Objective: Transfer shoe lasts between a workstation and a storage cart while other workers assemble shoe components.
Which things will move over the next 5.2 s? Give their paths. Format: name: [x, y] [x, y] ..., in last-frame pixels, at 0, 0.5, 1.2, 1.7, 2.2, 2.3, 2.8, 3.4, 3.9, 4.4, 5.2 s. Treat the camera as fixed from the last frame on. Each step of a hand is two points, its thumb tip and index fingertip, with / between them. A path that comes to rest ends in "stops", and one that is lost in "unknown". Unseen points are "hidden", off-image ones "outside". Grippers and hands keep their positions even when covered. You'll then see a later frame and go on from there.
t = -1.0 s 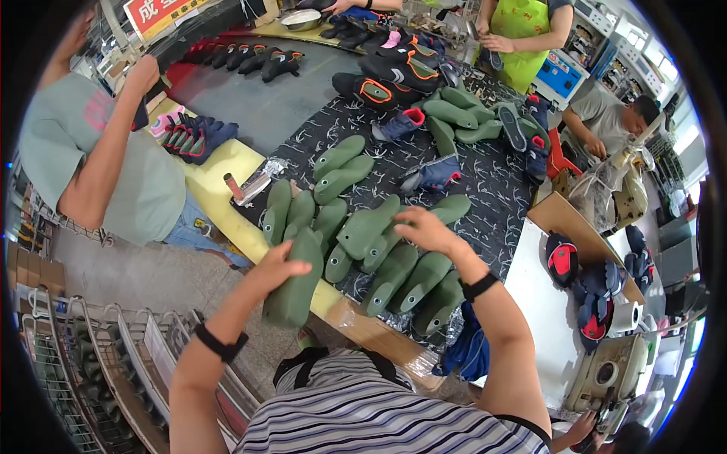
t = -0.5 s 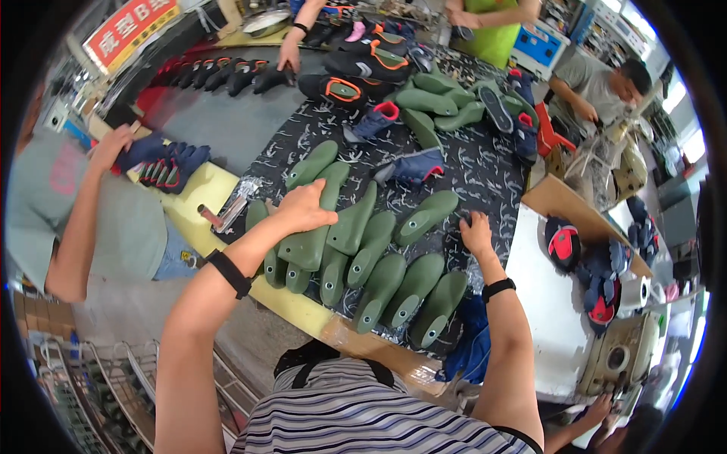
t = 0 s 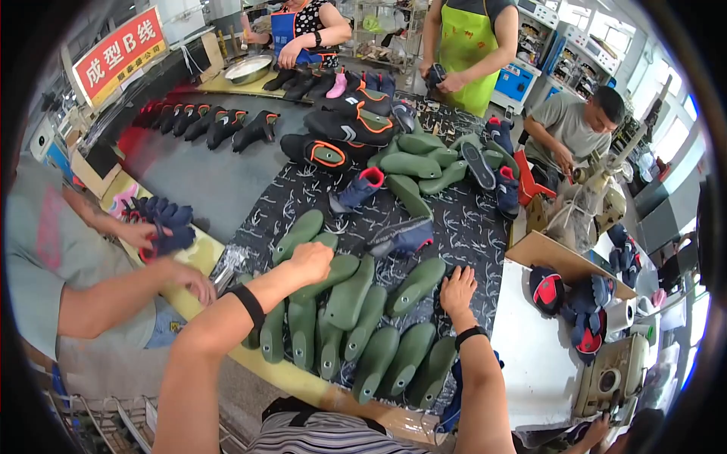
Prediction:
green shoe last: [350, 293] [350, 293] [350, 293] [350, 293] [350, 293] [350, 293] [350, 293] [350, 293] [350, 293] [350, 293] [398, 282]
black shoe with orange trim: [350, 125] [350, 125] [350, 125] [350, 125] [345, 130] [346, 128] [350, 110] [357, 104] stops
black shoe with orange trim: [317, 152] [317, 152] [321, 127] [313, 128] stops
left hand: [323, 269]/[321, 263] [344, 184]/[310, 155] [351, 139]/[315, 124] [334, 155]/[316, 137] [362, 150]/[344, 152] [366, 142]/[358, 140] [362, 107]/[360, 107] [364, 111]/[361, 107] [356, 134]/[358, 133] [307, 368]/[309, 356] [326, 409]/[326, 403]
right hand: [446, 280]/[460, 267] [445, 285]/[459, 270] [450, 292]/[464, 275] [446, 283]/[460, 268] [442, 287]/[457, 271] [443, 287]/[458, 271] [446, 291]/[461, 275] [444, 289]/[459, 273] [446, 278]/[460, 264] [390, 288]/[395, 276] [428, 291]/[423, 286]

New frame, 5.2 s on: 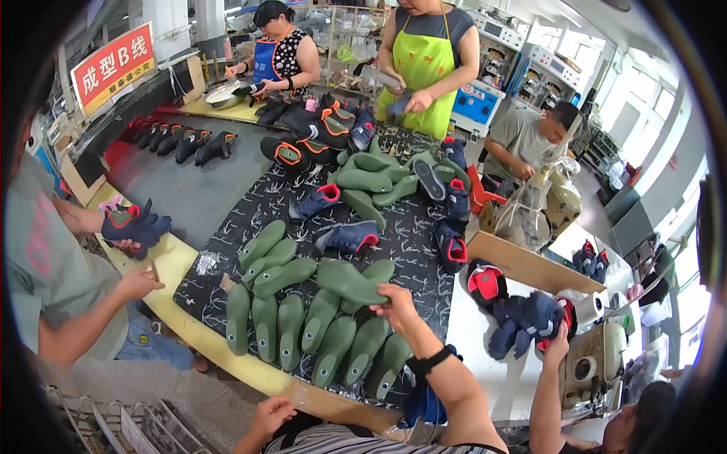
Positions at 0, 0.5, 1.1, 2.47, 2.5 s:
green shoe last: [350, 283] [368, 235] [384, 191] stops
green shoe last: [376, 275] [376, 275] [376, 275] [297, 297] [295, 300]
green shoe last: [237, 318] [237, 318] [237, 318] [215, 298] [213, 297]
green shoe last: [265, 326] [265, 326] [265, 326] [238, 308] [236, 306]
left hand: [289, 406]/[290, 401] [287, 411]/[289, 406] [326, 356]/[318, 337] [231, 330]/[217, 323] [225, 327]/[212, 319]
right hand: [378, 290]/[375, 287] [380, 202]/[378, 197] [358, 318]/[362, 310] [313, 300]/[314, 302] [311, 305]/[313, 306]

